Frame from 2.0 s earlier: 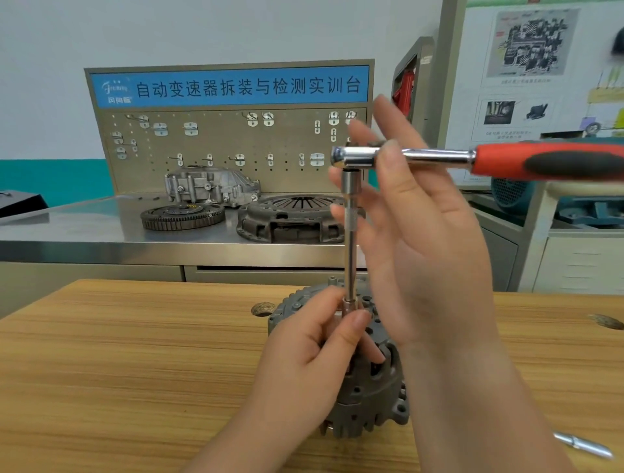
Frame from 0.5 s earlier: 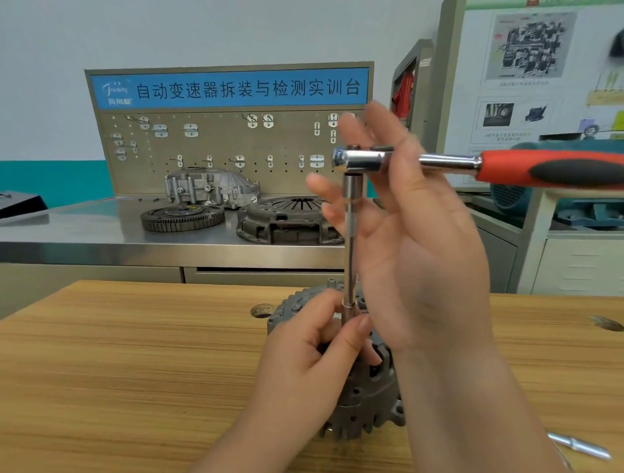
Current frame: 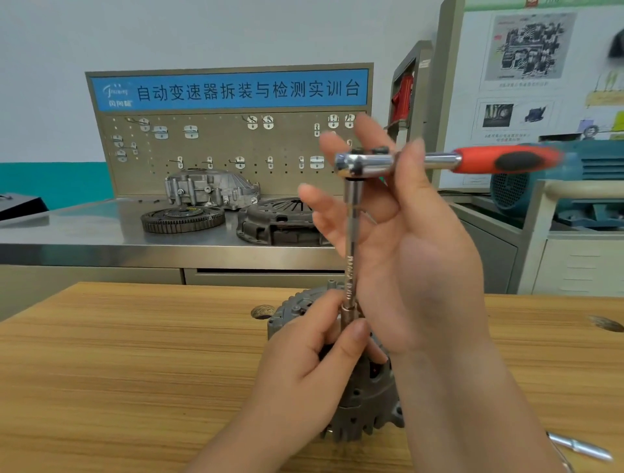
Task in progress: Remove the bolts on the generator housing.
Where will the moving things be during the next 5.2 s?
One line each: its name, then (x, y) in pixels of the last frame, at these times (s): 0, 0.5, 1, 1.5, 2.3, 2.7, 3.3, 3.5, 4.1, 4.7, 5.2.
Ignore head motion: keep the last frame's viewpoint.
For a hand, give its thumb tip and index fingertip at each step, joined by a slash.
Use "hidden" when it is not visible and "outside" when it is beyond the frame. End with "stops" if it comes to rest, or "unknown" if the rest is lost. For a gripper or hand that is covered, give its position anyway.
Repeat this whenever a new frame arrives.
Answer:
red-handled ratchet wrench with extension and socket: (432, 161) (405, 165) (409, 165) (414, 165) (430, 169) (422, 169) (429, 163) (396, 160) (415, 164) (427, 164) (428, 162)
right hand: (406, 140)/(349, 124) (418, 150)/(350, 128) (425, 149)/(345, 138) (431, 149)/(353, 135) (390, 150)/(359, 115) (372, 156)/(346, 117) (390, 154)/(351, 124) (400, 150)/(345, 130) (367, 159)/(342, 119) (388, 148)/(347, 123) (401, 150)/(346, 129)

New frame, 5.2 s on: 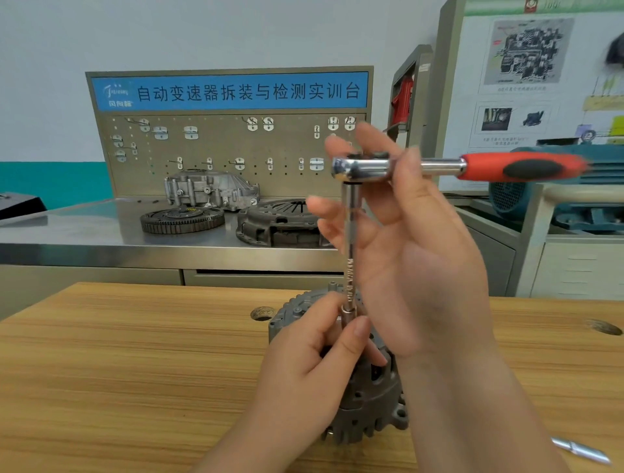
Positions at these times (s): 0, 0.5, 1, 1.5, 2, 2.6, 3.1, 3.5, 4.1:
red-handled ratchet wrench with extension and socket: (431, 167) (433, 167) (404, 167) (408, 168) (405, 167) (420, 170) (422, 171) (429, 166) (426, 170)
right hand: (405, 154)/(350, 133) (405, 156)/(351, 135) (411, 160)/(347, 143) (418, 160)/(355, 140) (415, 154)/(361, 135) (369, 167)/(343, 132) (371, 166)/(354, 129) (382, 160)/(364, 124) (381, 164)/(362, 124)

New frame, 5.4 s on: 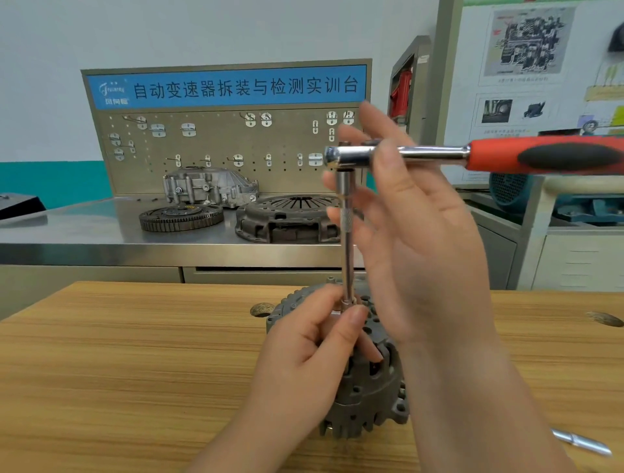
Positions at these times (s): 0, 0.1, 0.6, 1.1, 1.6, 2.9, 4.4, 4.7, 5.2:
red-handled ratchet wrench with extension and socket: (424, 154) (417, 160) (414, 159) (430, 160) (436, 158) (430, 161) (437, 159) (416, 163) (419, 161)
left hand: (370, 303)/(381, 307) (364, 304)/(378, 310) (366, 308)/(370, 316) (371, 309)/(376, 314) (370, 306)/(380, 317) (371, 316)/(378, 307) (366, 311)/(383, 298) (372, 318)/(375, 304) (369, 315)/(374, 316)
right hand: (373, 149)/(349, 116) (366, 154)/(351, 111) (364, 157)/(340, 121) (382, 149)/(367, 108) (401, 137)/(356, 119) (388, 141)/(357, 105) (409, 136)/(353, 119) (366, 154)/(341, 110) (369, 155)/(344, 124)

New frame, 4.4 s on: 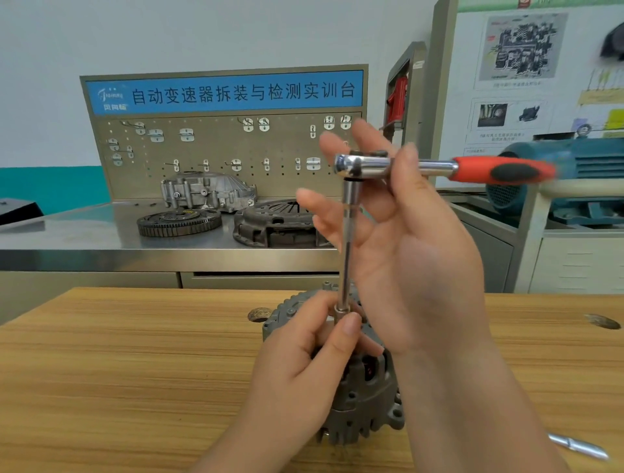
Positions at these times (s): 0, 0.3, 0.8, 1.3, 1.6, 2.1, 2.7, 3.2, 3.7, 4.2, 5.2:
red-handled ratchet wrench with extension and socket: (427, 168) (406, 172) (409, 169) (422, 170) (417, 162) (413, 170) (410, 171) (419, 169) (418, 166) (414, 163) (392, 164)
left hand: (359, 318)/(376, 304) (366, 324)/(370, 310) (363, 321)/(368, 322) (366, 323)/(368, 321) (362, 319)/(374, 306) (371, 319)/(375, 305) (364, 322)/(373, 314) (366, 318)/(371, 319) (366, 316)/(382, 300) (362, 315)/(374, 306) (368, 322)/(379, 307)
right hand: (398, 146)/(344, 128) (356, 163)/(331, 121) (359, 165)/(335, 134) (379, 154)/(357, 117) (380, 150)/(348, 127) (363, 159)/(340, 122) (365, 157)/(335, 120) (379, 154)/(355, 115) (388, 150)/(341, 127) (388, 154)/(334, 131) (401, 158)/(335, 139)

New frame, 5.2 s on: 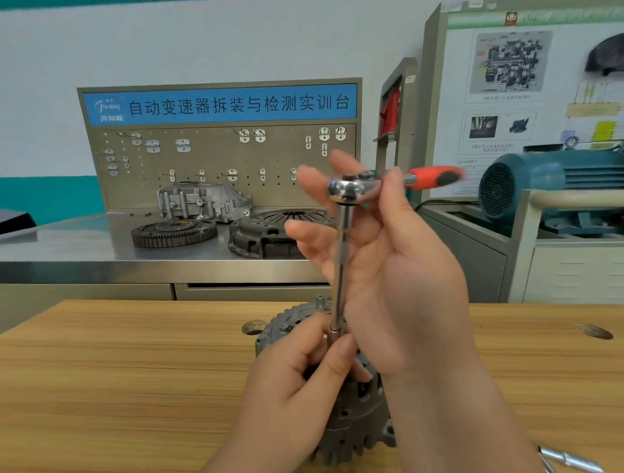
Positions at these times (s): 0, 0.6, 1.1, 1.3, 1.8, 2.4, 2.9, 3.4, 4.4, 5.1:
red-handled ratchet wrench with extension and socket: (380, 184) (380, 184) (404, 184) (410, 190) (407, 188) (378, 184) (400, 183) (399, 181) (405, 193) (385, 185)
right hand: (388, 179)/(324, 160) (379, 172)/(337, 149) (370, 170)/(336, 151) (368, 174)/(338, 142) (369, 173)/(332, 145) (385, 174)/(326, 161) (379, 172)/(332, 156) (373, 169)/(329, 152) (350, 186)/(331, 142) (398, 175)/(325, 160)

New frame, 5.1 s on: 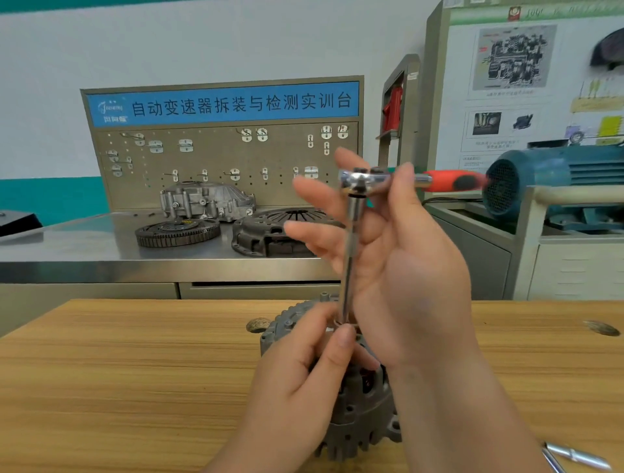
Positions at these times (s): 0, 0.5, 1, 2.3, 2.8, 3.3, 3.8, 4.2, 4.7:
red-handled ratchet wrench with extension and socket: (389, 180) (390, 181) (389, 180) (384, 181) (390, 181) (382, 180) (382, 181) (425, 184) (417, 181)
left hand: (359, 332)/(379, 310) (360, 331)/(377, 314) (359, 332)/(379, 310) (363, 334)/(374, 322) (360, 334)/(370, 326) (356, 329)/(373, 325) (360, 330)/(369, 323) (360, 333)/(365, 330) (358, 328)/(366, 325)
right hand: (402, 170)/(329, 156) (398, 170)/(334, 152) (398, 168)/(337, 151) (398, 166)/(332, 148) (400, 172)/(330, 154) (389, 172)/(324, 160) (391, 170)/(321, 162) (400, 162)/(344, 144) (386, 159)/(342, 142)

